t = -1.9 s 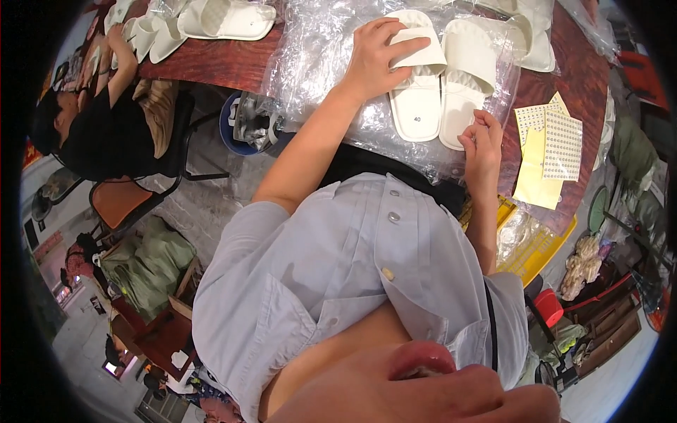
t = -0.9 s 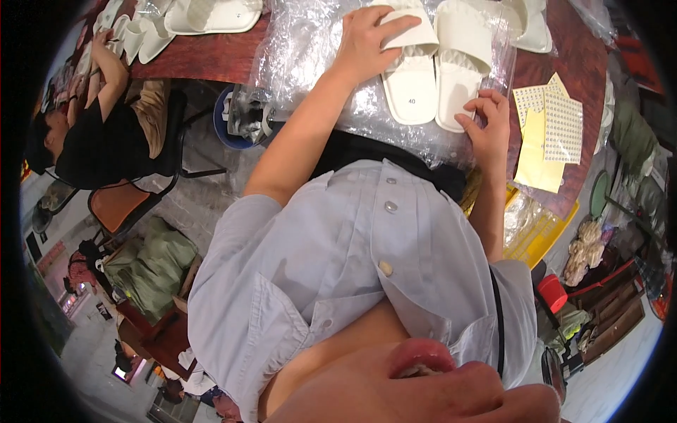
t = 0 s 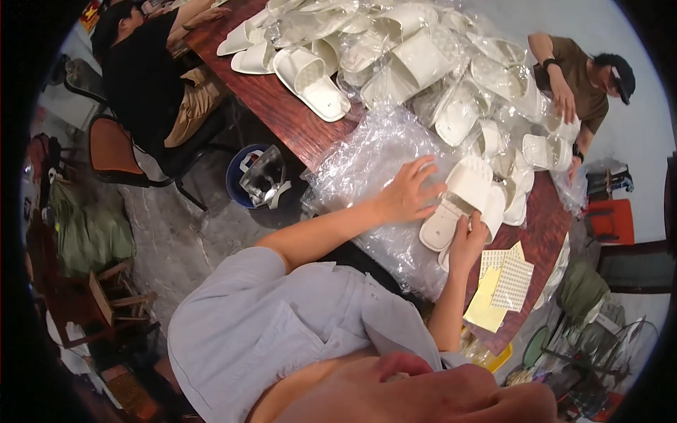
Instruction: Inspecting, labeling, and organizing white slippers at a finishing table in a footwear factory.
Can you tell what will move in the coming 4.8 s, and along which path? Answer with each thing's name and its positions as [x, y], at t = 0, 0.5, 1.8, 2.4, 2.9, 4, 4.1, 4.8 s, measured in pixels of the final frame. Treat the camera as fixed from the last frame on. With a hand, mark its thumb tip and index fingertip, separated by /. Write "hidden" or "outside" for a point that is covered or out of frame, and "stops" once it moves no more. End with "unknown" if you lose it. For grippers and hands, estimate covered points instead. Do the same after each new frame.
white slipper: [457, 201] [482, 187] hidden hidden hidden hidden hidden hidden
white slipper: [489, 214] [520, 192] hidden hidden hidden hidden hidden hidden
white slipper: hidden hidden hidden [387, 204] [378, 197] [400, 208] [402, 212] [392, 223]
white slipper: hidden hidden hidden [416, 162] [411, 162] [427, 171] [428, 175] [424, 186]
left hand: [434, 213]/[446, 189] [431, 248]/[450, 218] [434, 253]/[453, 228] [441, 253]/[458, 233] [420, 268]/[441, 250] [406, 281]/[428, 270] [395, 281]/[420, 270] [436, 303]/[459, 292]
right hand: [462, 221]/[472, 213] [494, 210]/[499, 206] outside [492, 227]/[483, 217] [406, 252]/[407, 217] [463, 287]/[469, 285] [462, 285]/[467, 284] [450, 276]/[457, 273]

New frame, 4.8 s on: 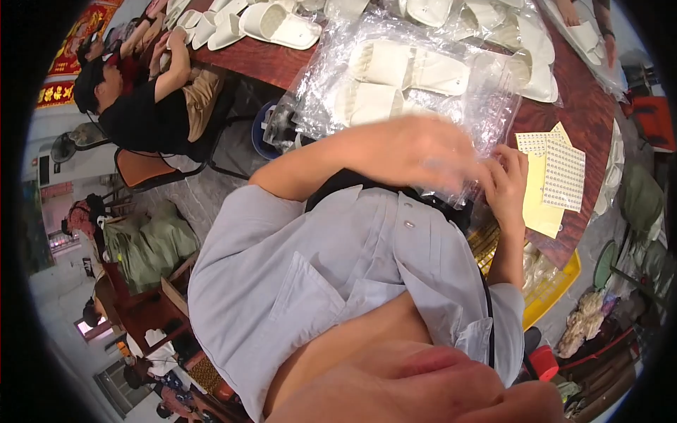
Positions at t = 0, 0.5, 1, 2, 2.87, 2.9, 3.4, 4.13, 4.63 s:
white slipper: [381, 105] [381, 105] [381, 105] [381, 105] [444, 128] [443, 129] [455, 139] [529, 177] [366, 92]
white slipper: [408, 67] [408, 67] [408, 67] [408, 67] [482, 95] [480, 95] [491, 104] [552, 82] [416, 57]
clear plastic bag: [428, 97] [423, 109] [423, 108] [414, 99] [392, 92] [391, 92] [392, 95] [394, 132] [394, 132]
left hand: [452, 194]/[480, 176] [483, 162]/[505, 147] [411, 80]/[422, 58] [356, 48]/[356, 41] [346, 50]/[347, 38] [346, 52]/[348, 39] [445, 117]/[452, 82] [449, 124]/[454, 94] [425, 100]/[430, 76]
right hand: [484, 169]/[489, 164] [476, 195]/[485, 177] [493, 126]/[503, 107] [447, 134]/[439, 124] [468, 123]/[461, 110] [468, 124]/[462, 111] [471, 127]/[469, 123] [540, 173]/[541, 144] [411, 92]/[404, 81]

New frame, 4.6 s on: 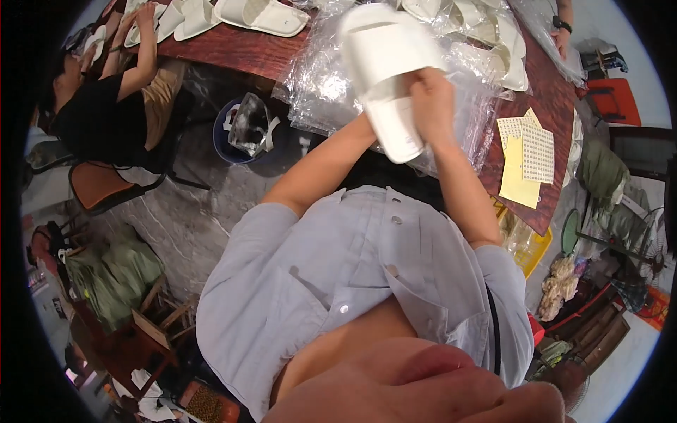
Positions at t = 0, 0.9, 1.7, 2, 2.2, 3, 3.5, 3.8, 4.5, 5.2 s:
white slipper: [381, 79] [426, 88] [424, 89] [424, 91] [424, 92] [425, 88] [427, 89] [427, 90] [426, 89] [445, 83]
white slipper: [425, 51] [482, 83] [476, 78] [475, 82] [477, 91] [477, 91] [477, 91] [477, 91] [477, 91] [484, 67]
left hand: [413, 92]/[416, 69] [396, 77]/[395, 43] [403, 93]/[399, 48] unknown
right hand: [408, 84]/[399, 73] [456, 101]/[446, 79] [454, 103]/[443, 82] [460, 111]/[447, 95] [462, 119]/[457, 104] [431, 132]/[436, 127] [435, 136]/[439, 129] [433, 132]/[438, 125] [434, 132]/[437, 124] [454, 100]/[462, 81]

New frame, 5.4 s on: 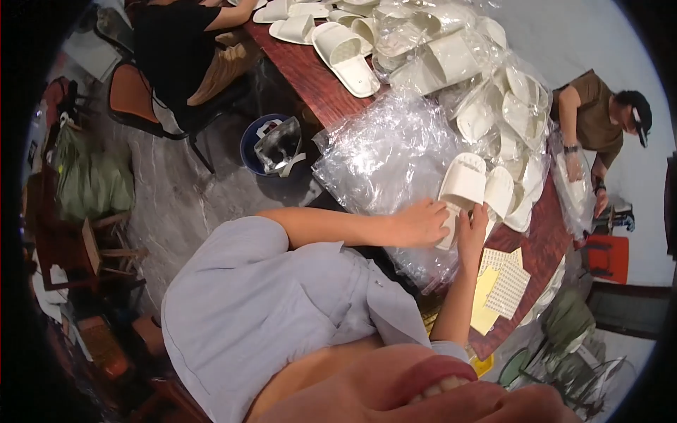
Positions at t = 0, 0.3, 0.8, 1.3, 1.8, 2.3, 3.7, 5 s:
white slipper: [460, 195] [481, 197] [440, 15] hidden hidden hidden hidden hidden
white slipper: [497, 197] [517, 202] [482, 7] hidden hidden hidden hidden hidden
white slipper: hidden hidden hidden hidden hidden [439, 164] [441, 166] [434, 177]
clear plastic bag: hidden hidden hidden hidden hidden [429, 200] [429, 190] [414, 213]
left hand: [428, 244]/[446, 231] [433, 251]/[458, 233] [432, 250]/[451, 233] [414, 182]/[416, 156] [437, 250]/[449, 233] [435, 249]/[452, 228] [428, 269]/[453, 262] [403, 140]/[411, 129]
right hand: [462, 216]/[475, 203] [481, 215]/[495, 205] [448, 42]/[466, 27] [448, 61]/[444, 36] [525, 40]/[518, 23] [455, 174]/[433, 169] [498, 241]/[493, 222] [461, 246]/[457, 240]

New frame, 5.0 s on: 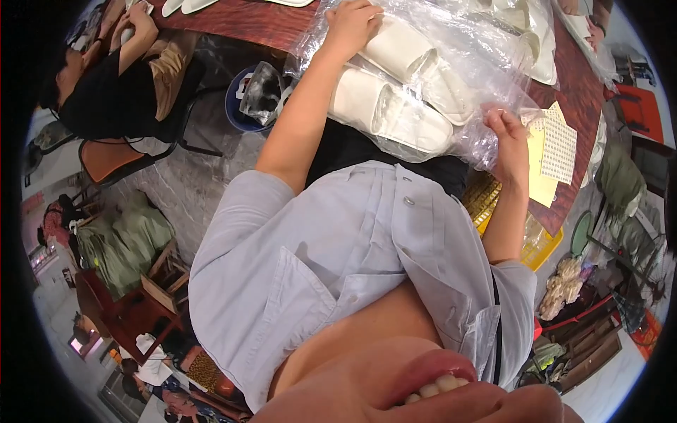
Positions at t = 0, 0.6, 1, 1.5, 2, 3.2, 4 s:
white slipper: [386, 114] [386, 114] [386, 114] [386, 114] [386, 114] [459, 105] [526, 123]
white slipper: [418, 66] [418, 66] [418, 66] [418, 66] [418, 66] [499, 74] [564, 112]
clear plastic bag: [428, 93] [441, 77] [441, 72] [431, 68] [429, 71] [403, 54] [448, 90]
left hand: [380, 25]/[383, 10] outside outside [370, 9]/outside [370, 9]/outside [342, 11]/outside [449, 81]/[450, 47]
right hand: [494, 115]/[486, 108] [524, 102]/[509, 85] [493, 106]/[492, 99] [473, 74]/[468, 54] [498, 80]/[506, 64] [483, 101]/[480, 89] [549, 130]/[548, 118]

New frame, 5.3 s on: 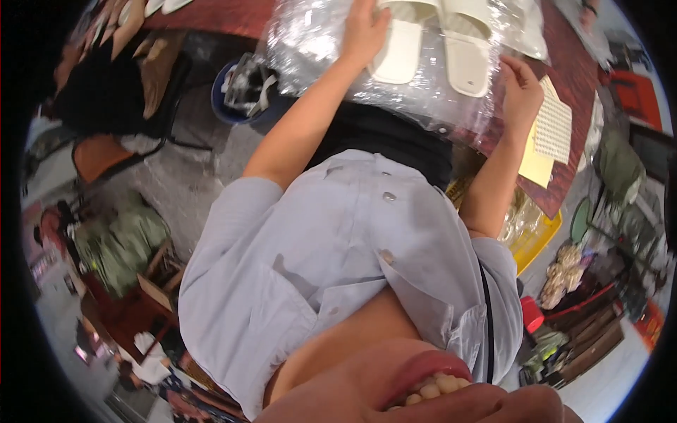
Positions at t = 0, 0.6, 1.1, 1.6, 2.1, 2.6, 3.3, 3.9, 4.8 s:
white slipper: [402, 32] [388, 24] [381, 24] [381, 24] [382, 25] [382, 25] [381, 23] [379, 25] [371, 18]
full size sticker sheet: [553, 129] [553, 129] [553, 129] [553, 129] [553, 129] [558, 122] [561, 117] [567, 113] [567, 113]
yellow backing sheet: [535, 164] [535, 164] [537, 157] [517, 152] [530, 152] [543, 155] [539, 143] [544, 147] [541, 131]
partly used size sticker sheet: hidden [551, 96] [551, 96] [551, 96] [551, 96] [551, 96] [551, 96] [551, 96] [534, 93]
left hand: [385, 13]/outside [373, 14]/outside [366, 25]/outside [366, 25]/outside [368, 26]/outside [368, 25]/outside [367, 26]/outside [366, 25]/outside [496, 97]/[515, 95]
right hand: [508, 68]/[507, 59] [538, 139]/[541, 133] [520, 127]/[525, 123] [545, 176]/[549, 178] [506, 133]/[519, 123] [527, 154]/[531, 140] [536, 149]/[536, 140] [520, 133]/[536, 130] [529, 135]/[536, 124]

